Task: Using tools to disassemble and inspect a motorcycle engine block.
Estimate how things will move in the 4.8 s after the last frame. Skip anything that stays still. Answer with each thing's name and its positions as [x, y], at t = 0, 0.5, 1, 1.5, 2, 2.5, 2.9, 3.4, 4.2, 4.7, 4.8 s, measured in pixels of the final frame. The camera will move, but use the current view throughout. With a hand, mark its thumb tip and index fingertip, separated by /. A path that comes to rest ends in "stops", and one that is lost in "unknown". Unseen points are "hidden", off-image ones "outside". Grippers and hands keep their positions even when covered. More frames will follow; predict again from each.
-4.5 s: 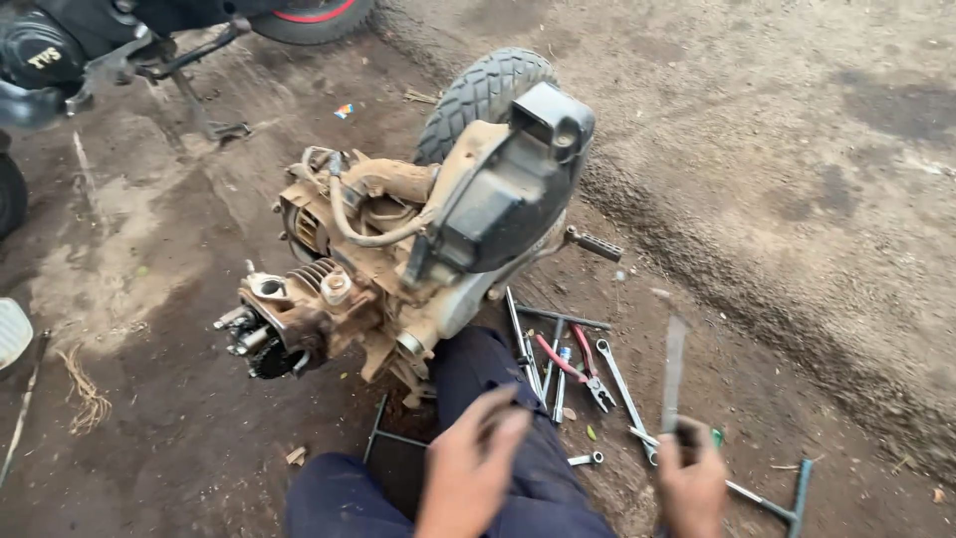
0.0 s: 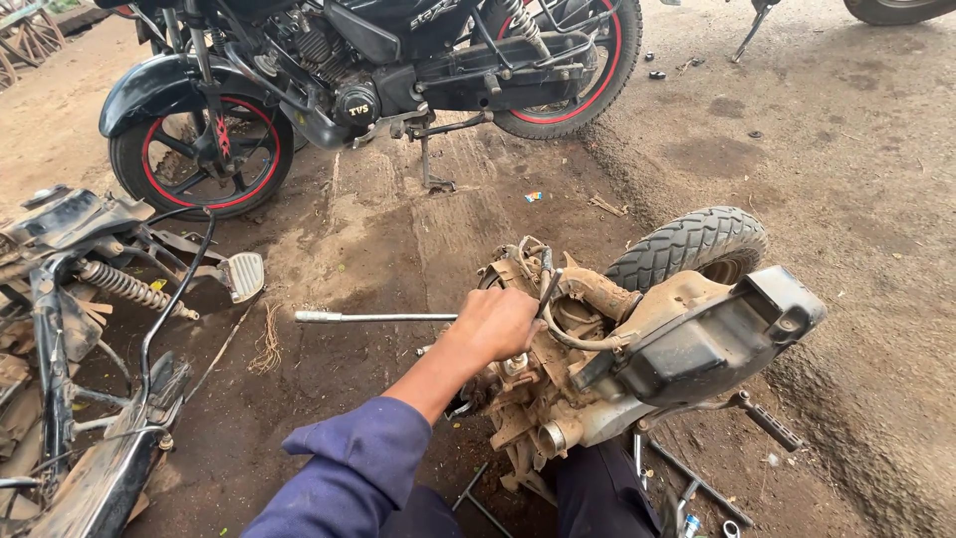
red-handled pliers: hidden [661, 271] [665, 220] [589, 277] [632, 280] [698, 214] [666, 191] [639, 256] [609, 275] [621, 268] [649, 243]

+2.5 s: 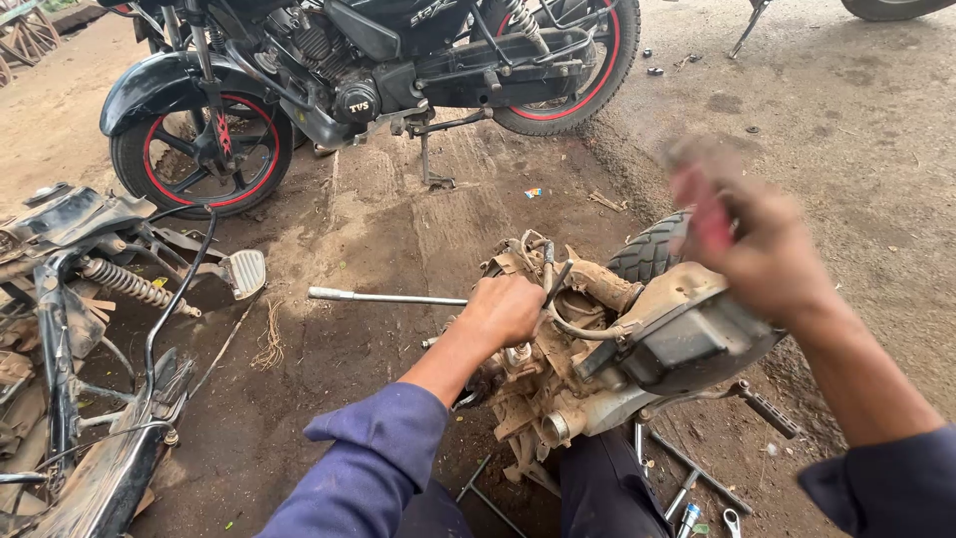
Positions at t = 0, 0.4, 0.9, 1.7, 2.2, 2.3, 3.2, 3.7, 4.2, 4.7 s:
red-handled pliers: [702, 202] [670, 181] [643, 245] [614, 263] [625, 257] [653, 232] [632, 279] [626, 282] [624, 283] [729, 141]
right hand: [680, 233]/[672, 184] [661, 255]/[657, 185] [659, 307]/[645, 222] [648, 312]/[618, 233] [646, 309]/[623, 249] [654, 301]/[654, 216] [646, 338]/[633, 257] [642, 341]/[627, 261] [644, 342]/[623, 263] [672, 246]/[679, 184]

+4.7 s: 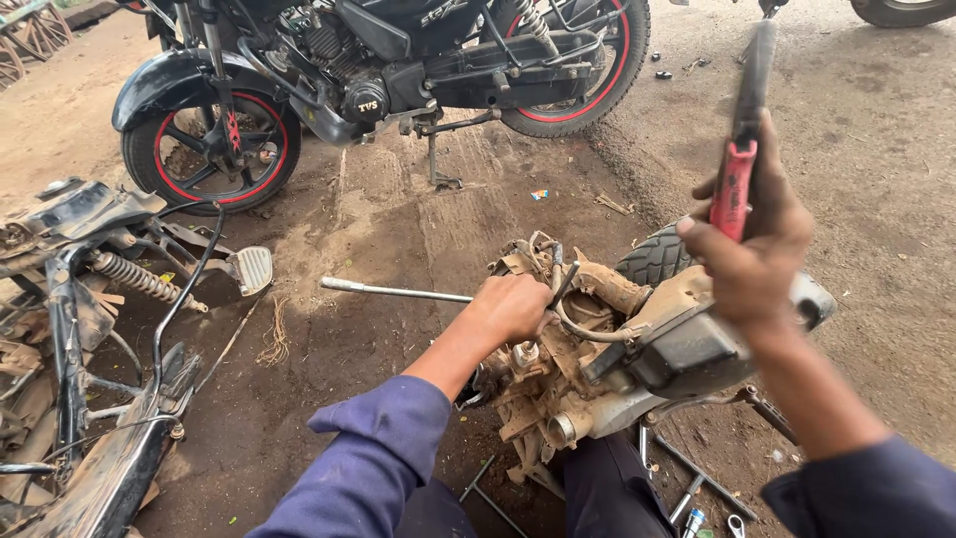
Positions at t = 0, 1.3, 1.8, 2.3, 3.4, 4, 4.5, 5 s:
red-handled pliers: [742, 142] [644, 272] [722, 177] [648, 242] [632, 261] [603, 281] [654, 254] [655, 264]
right hand: [683, 247]/[690, 185] [660, 328]/[645, 249] [679, 232]/[706, 147] [673, 295]/[653, 212] [663, 315]/[627, 232] [656, 295]/[633, 278] [667, 316]/[657, 232] [675, 326]/[658, 239]

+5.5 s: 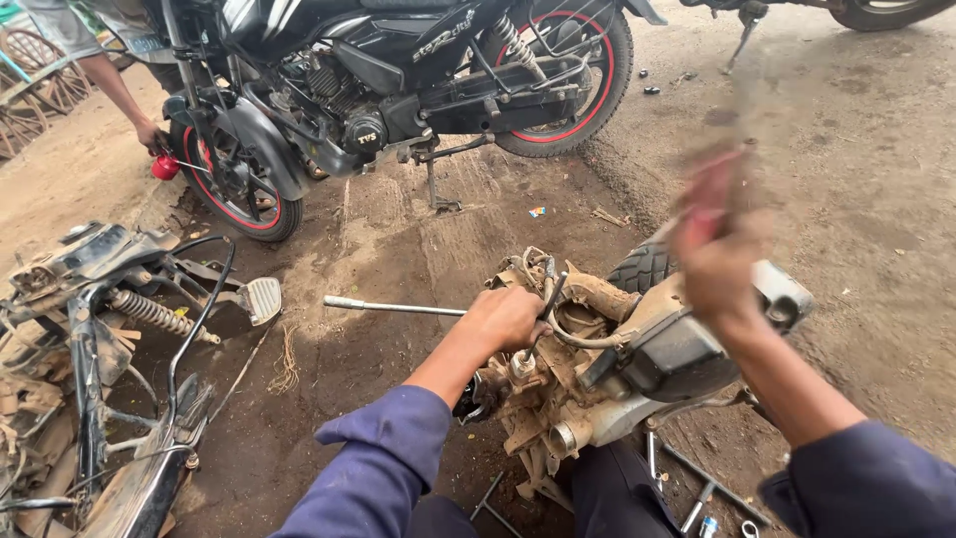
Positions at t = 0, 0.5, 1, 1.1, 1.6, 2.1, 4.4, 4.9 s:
red-handled pliers: [717, 179] [647, 250] [644, 262] [642, 265] [591, 283] [638, 233] outside hidden
right hand: [677, 231]/[698, 167] [660, 309]/[652, 231] [663, 320]/[648, 244] [662, 322]/[644, 244] [658, 299]/[626, 276] [650, 300]/[646, 208] outside outside

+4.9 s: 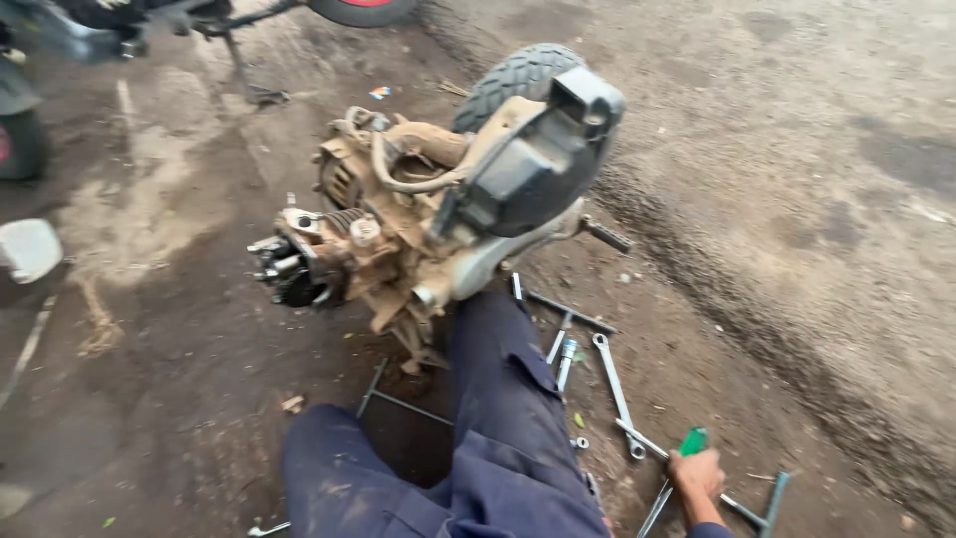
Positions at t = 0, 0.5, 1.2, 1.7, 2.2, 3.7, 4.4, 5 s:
green-handled screwdriver: [681, 462] [685, 242] [404, 56] [393, 50] [388, 43] [406, 68] [397, 34] [397, 62]
right hand: [671, 445]/[706, 453] [668, 240]/[760, 174] [387, 7]/outside [374, 4]/outside outside outside outside outside

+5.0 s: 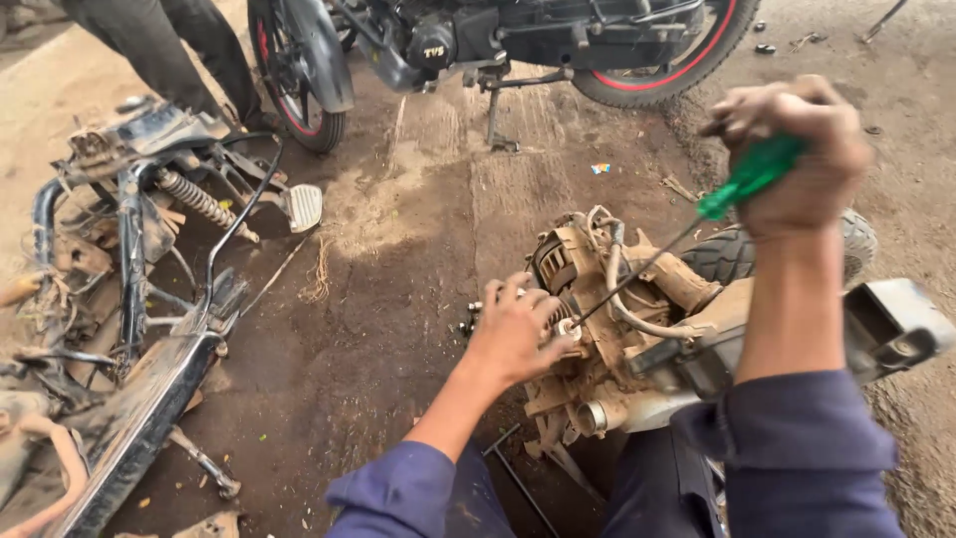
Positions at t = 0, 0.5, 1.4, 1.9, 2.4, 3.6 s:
left hand: [568, 333]/[553, 305] [557, 344]/[548, 322] [514, 485]/[503, 453] outside/[437, 532] outside [428, 527]/[387, 529]
right hand: [817, 80]/[778, 123] [840, 111]/[794, 153] [875, 302]/[831, 295] [702, 497]/[690, 470] outside/[691, 520] [542, 348]/[556, 344]

